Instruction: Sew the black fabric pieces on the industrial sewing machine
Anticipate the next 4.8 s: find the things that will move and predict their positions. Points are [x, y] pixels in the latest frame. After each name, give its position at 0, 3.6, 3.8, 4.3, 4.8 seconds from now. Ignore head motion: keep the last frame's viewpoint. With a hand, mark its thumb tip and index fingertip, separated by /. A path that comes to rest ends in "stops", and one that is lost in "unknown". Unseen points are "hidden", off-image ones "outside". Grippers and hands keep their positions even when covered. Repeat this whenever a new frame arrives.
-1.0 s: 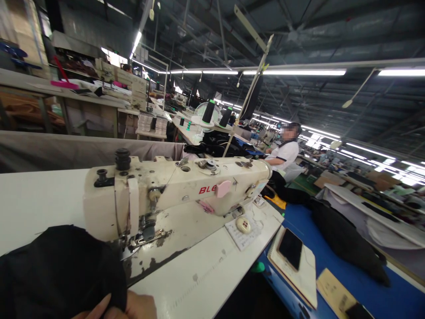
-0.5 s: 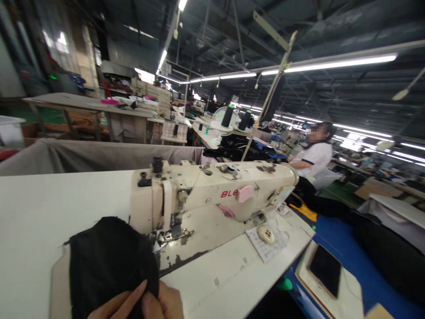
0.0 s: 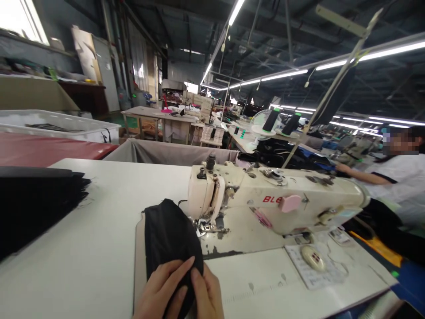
black fabric piece with beige band: [169, 246] [149, 247] [152, 254] [144, 278] [138, 294]
left hand: [185, 285]/[192, 261] [124, 248]/[132, 247] [119, 248]/[133, 255] [125, 254]/[136, 255] [130, 259]/[125, 280]
right hand: [197, 269]/[191, 258] [183, 241]/[173, 247] [177, 248]/[171, 246] [181, 252]/[173, 260] [156, 273]/[172, 286]

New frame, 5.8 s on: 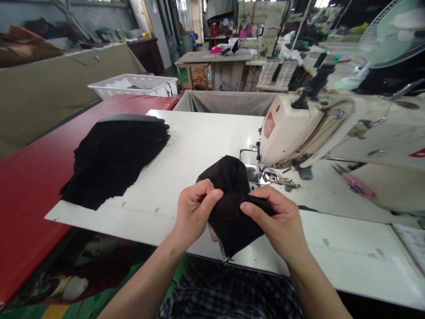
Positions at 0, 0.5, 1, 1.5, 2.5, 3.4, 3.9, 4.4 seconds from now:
black fabric piece with beige band: [231, 206] [233, 208] [223, 212] [221, 195] [226, 188] [233, 184] [226, 190] [228, 187]
left hand: [220, 187]/[207, 210] [231, 200]/[226, 210] [215, 195]/[218, 200] [254, 183]/[250, 180] [257, 170]/[255, 168] unknown
right hand: [241, 202]/[246, 208] [243, 205]/[243, 200] [239, 208]/[239, 209] [258, 210]/[253, 197] [267, 206]/[257, 191] stops

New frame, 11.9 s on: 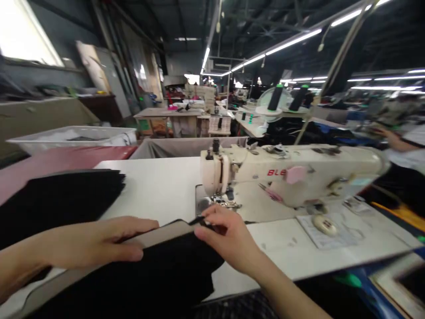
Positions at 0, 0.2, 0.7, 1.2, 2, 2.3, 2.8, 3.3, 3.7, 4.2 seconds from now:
black fabric piece with beige band: [139, 276] [139, 282] [178, 251] [167, 258] [169, 259] [169, 261] [167, 266] [162, 265] [177, 238] [182, 233]
left hand: [132, 256]/[151, 236] [171, 237]/[178, 224] [198, 211]/[197, 210] [202, 216]/[200, 218] [204, 225]/[199, 227] [203, 225]/[199, 228] [202, 228]/[198, 229] [199, 227]/[196, 227] [210, 210]/[208, 210] [210, 203]/[210, 201]
right hand: [190, 232]/[196, 239] [188, 233]/[188, 239] [206, 215]/[203, 220] [206, 217]/[203, 223] [207, 224]/[206, 219] [206, 225]/[205, 221] [207, 228]/[206, 223] [213, 225]/[208, 215] [220, 217]/[211, 218] [221, 209]/[215, 208]

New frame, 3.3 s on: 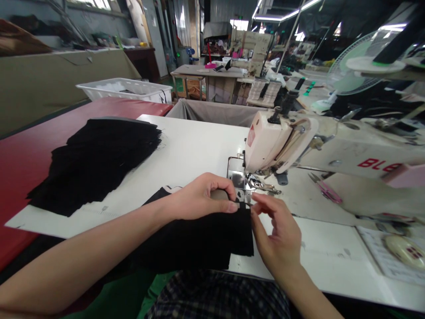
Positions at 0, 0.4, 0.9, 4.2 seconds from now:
black fabric piece with beige band: [194, 235] [204, 207] [209, 203] [198, 179]
left hand: [239, 209]/[234, 207] [243, 190]/[240, 189] [241, 181]/[241, 180] [238, 206]/[244, 204]
right hand: [254, 211]/[251, 198] [255, 201]/[243, 199] [255, 191]/[247, 189] [377, 258]/outside

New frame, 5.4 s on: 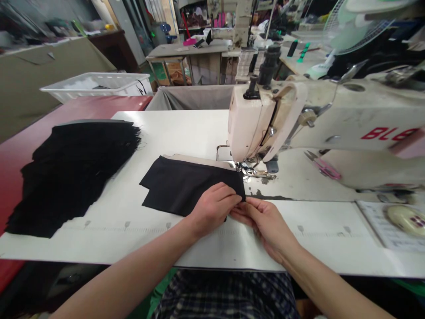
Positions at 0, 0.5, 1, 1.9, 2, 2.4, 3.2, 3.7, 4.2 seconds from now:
black fabric piece with beige band: [191, 184] [192, 184] [192, 184] [192, 169] [193, 168] [188, 171] [194, 221] [194, 218] [207, 178]
left hand: [239, 202]/[244, 201] [243, 206]/[243, 202] [238, 201]/[237, 206] [228, 164]/[233, 160] [227, 162]/[232, 157] [224, 163]/[225, 158] [238, 187]/[238, 185] [250, 189]/[236, 182] [239, 185]/[234, 184]
right hand: [236, 201]/[234, 204] [240, 207]/[235, 202] [247, 205]/[239, 205] [246, 197]/[237, 184] [246, 196]/[237, 181] [250, 195]/[239, 183] [239, 195]/[235, 194] [235, 195]/[241, 198] [238, 194]/[241, 193]

